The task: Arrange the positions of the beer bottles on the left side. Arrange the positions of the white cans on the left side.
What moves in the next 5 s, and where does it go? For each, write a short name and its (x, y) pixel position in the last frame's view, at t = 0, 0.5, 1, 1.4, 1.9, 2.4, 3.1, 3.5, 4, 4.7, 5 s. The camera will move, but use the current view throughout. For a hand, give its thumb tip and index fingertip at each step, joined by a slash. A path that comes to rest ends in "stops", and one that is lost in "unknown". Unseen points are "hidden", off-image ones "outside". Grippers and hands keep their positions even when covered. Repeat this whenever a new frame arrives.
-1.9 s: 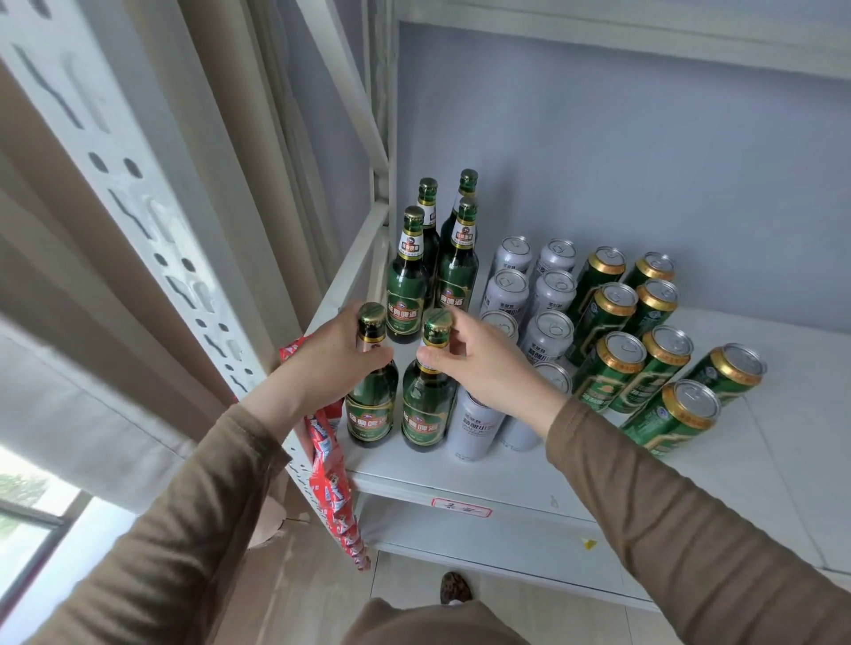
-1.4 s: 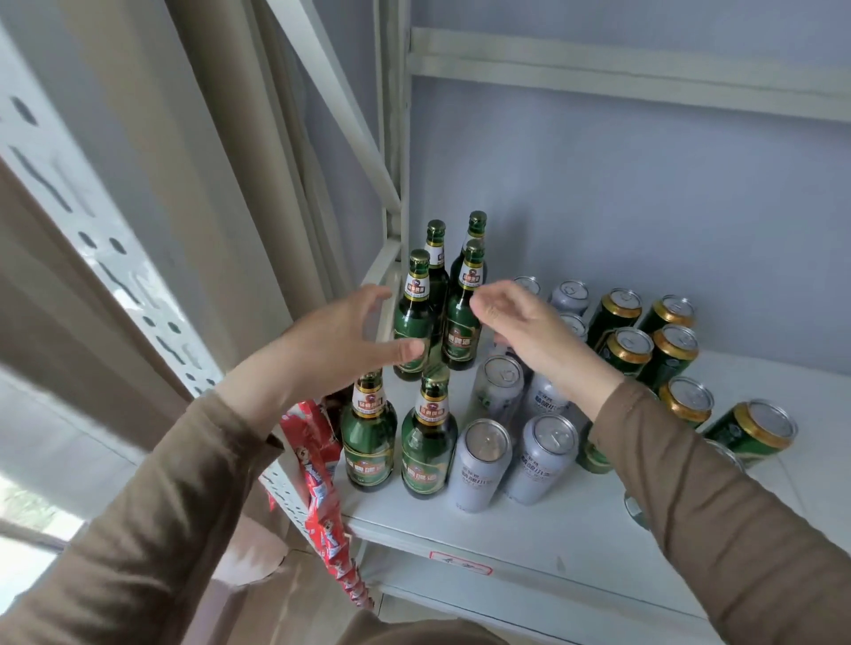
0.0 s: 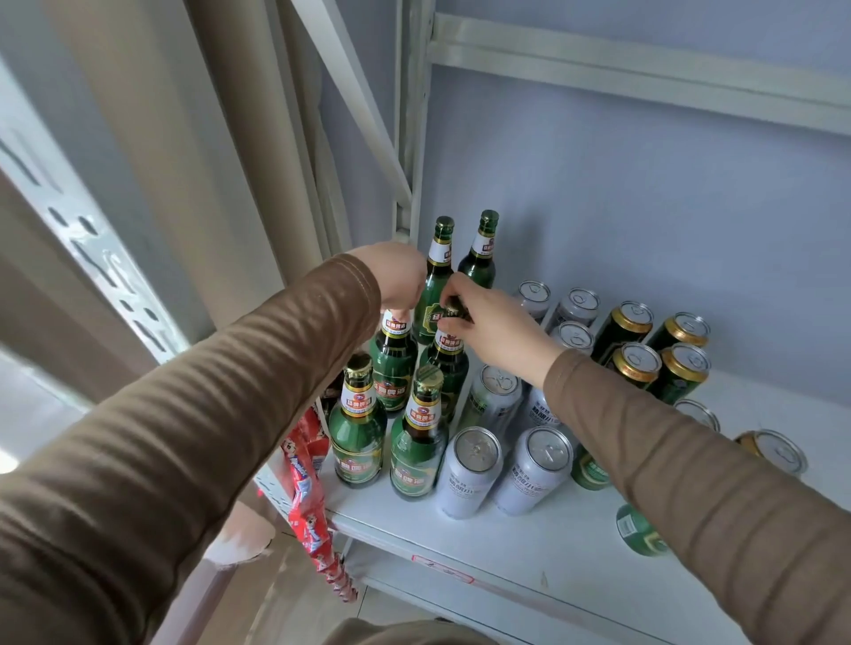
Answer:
green beer bottle: (435, 279) (435, 279) (435, 279) (435, 284) (421, 297) (422, 301) (424, 282) stops
green beer bottle: (479, 262) (479, 262) (479, 262) (473, 269) (476, 299) (474, 308) (481, 313) stops
white can: (467, 472) (467, 472) (467, 472) (467, 472) (467, 472) (467, 472) (467, 472) (467, 472) (465, 476) (487, 490) (490, 492)
white can: (535, 469) (535, 469) (535, 469) (535, 469) (535, 469) (535, 469) (535, 469) (535, 469) (528, 471) (558, 507) (559, 508)
left hand: (404, 312)/(407, 300) (421, 322)/(416, 298) (457, 236)/(452, 197) (457, 242)/(445, 230) (422, 258)/(432, 256) (424, 265)/(436, 258) (473, 247)/(488, 197) (535, 371)/(577, 297) (470, 481)/(495, 435) (506, 513)/(523, 450) (515, 509)/(530, 436)
right hand: (442, 319)/(449, 304) (439, 318)/(444, 303) (479, 229)/(494, 196) (479, 230)/(478, 224) (475, 262)/(482, 254) (469, 267)/(480, 259) (488, 256)/(502, 231) (541, 365)/(550, 322) (526, 478)/(531, 418) (570, 518)/(563, 466) (568, 517)/(556, 450)

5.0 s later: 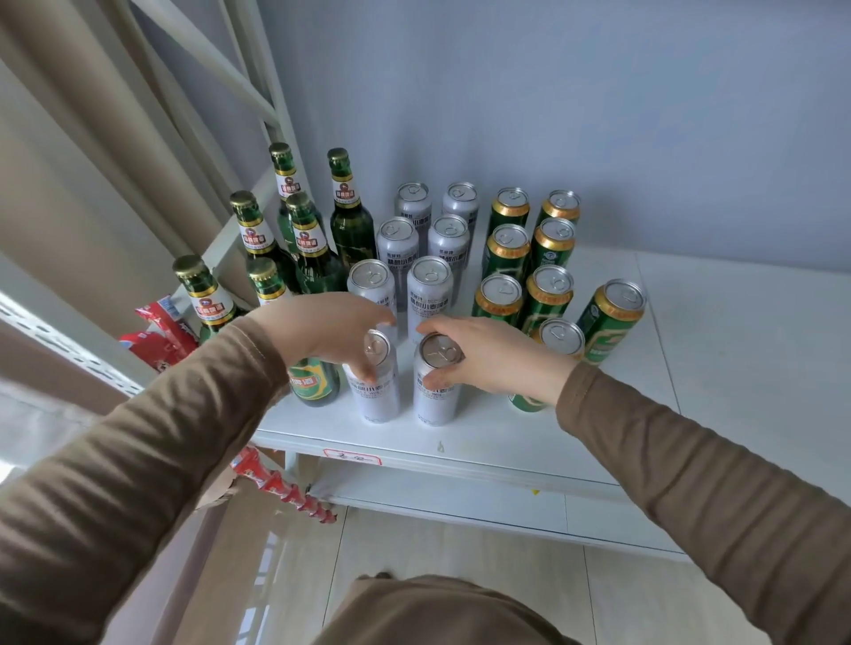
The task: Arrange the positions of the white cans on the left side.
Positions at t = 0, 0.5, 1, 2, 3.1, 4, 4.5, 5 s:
white can: (374, 378) (369, 395) stops
white can: (372, 287) (373, 301) (386, 306) (389, 298) stops
white can: (429, 289) (425, 299) (432, 303) (450, 312) stops
white can: (398, 245) (398, 245) (398, 245) (400, 253) (394, 269) (395, 255) stops
white can: (448, 242) (448, 242) (448, 242) (448, 249) (448, 263) (453, 251) stops
white can: (414, 205) (414, 205) (414, 205) (414, 205) (414, 205) (412, 223) (400, 224) (400, 217)
white can: (460, 203) (460, 203) (460, 203) (460, 203) (460, 203) (455, 217) stops
left hand: (376, 378)/(396, 318) (384, 295)/(380, 254) (381, 311)/(397, 268) (414, 234)/(418, 196) (393, 272)/(408, 241) (417, 218)/(415, 193) (407, 220)/(409, 191) (421, 207)/(428, 161)
right hand: (424, 376)/(418, 325) (419, 289)/(422, 244) (428, 301)/(425, 265) (441, 216)/(446, 195) (439, 263)/(442, 235) (449, 215)/(449, 191) (447, 222)/(431, 200) (469, 185)/(458, 165)

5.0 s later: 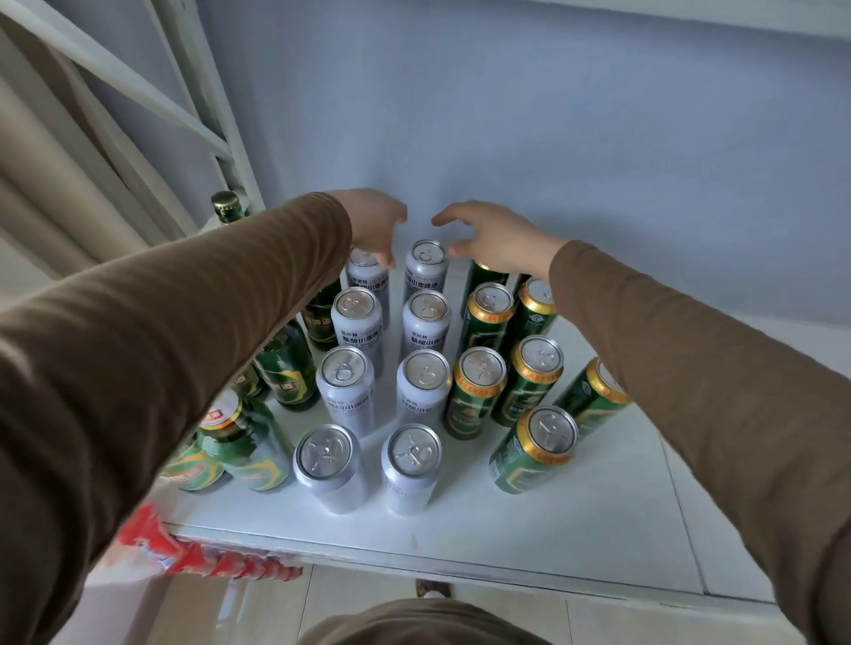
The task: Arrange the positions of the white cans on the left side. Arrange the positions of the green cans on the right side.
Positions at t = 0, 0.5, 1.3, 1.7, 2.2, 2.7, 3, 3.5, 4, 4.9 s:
green can with gold rim: (475, 391) (475, 391) (479, 455) (482, 470) stops
green can with gold rim: (533, 448) (533, 448) (555, 464) (555, 476) stops
green can with gold rim: (529, 376) (529, 376) (529, 376) (529, 376) (529, 376) (517, 393) (487, 390) (473, 385) stops
green can with gold rim: (592, 396) (592, 396) (592, 396) (592, 396) (592, 396) (586, 400) (550, 393) (543, 392) stops
green can with gold rim: (485, 317) (485, 317) (485, 317) (485, 317) (485, 317) (485, 317) (485, 317) (485, 317) (491, 330) (490, 336)
green can with gold rim: (531, 313) (531, 313) (531, 313) (531, 313) (531, 313) (531, 313) (531, 313) (531, 313) (543, 316) (546, 329)
left hand: (393, 267)/(402, 211) (499, 375)/(522, 312) (494, 477)/(504, 412) (500, 494)/(509, 426) (560, 404)/(554, 331) (540, 391)/(542, 348) (511, 395)/(512, 349) (496, 390)/(499, 334) (521, 321)/(513, 268) (511, 339)/(506, 288)
right hand: (448, 245)/(436, 219) (548, 381)/(538, 342) (569, 495)/(567, 429) (565, 504)/(577, 440) (633, 386)/(635, 344) (591, 399)/(588, 355) (554, 398)/(555, 353) (547, 395)/(546, 351) (549, 308)/(558, 263) (529, 324)/(559, 296)

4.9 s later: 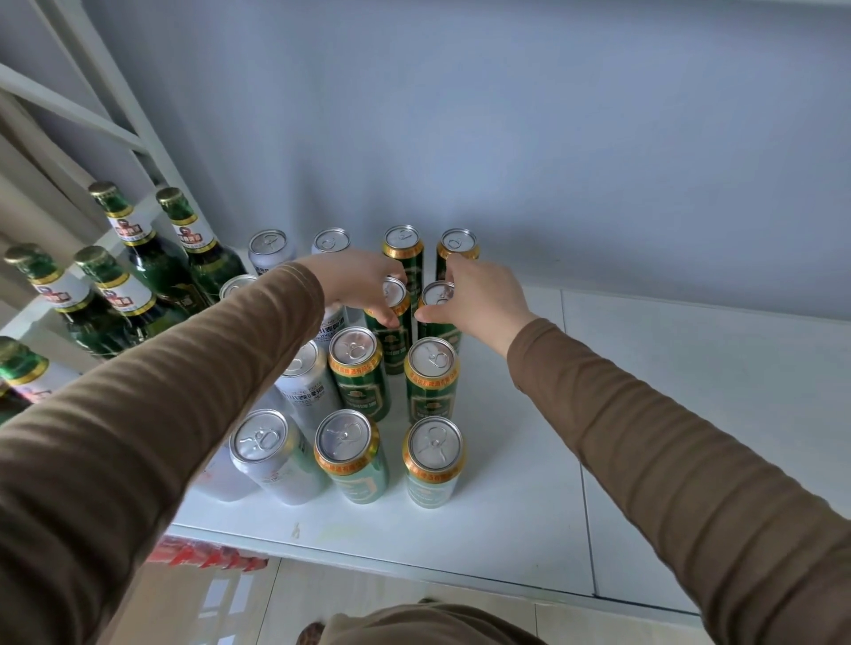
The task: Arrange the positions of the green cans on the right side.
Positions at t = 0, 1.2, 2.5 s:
green can with gold rim: (359, 372) (378, 376) (373, 379)
left hand: (397, 325)/(403, 274) (367, 387)/(397, 332) (400, 261)/(416, 229)
right hand: (415, 309)/(452, 281) (421, 395)/(421, 337) (445, 259)/(454, 230)

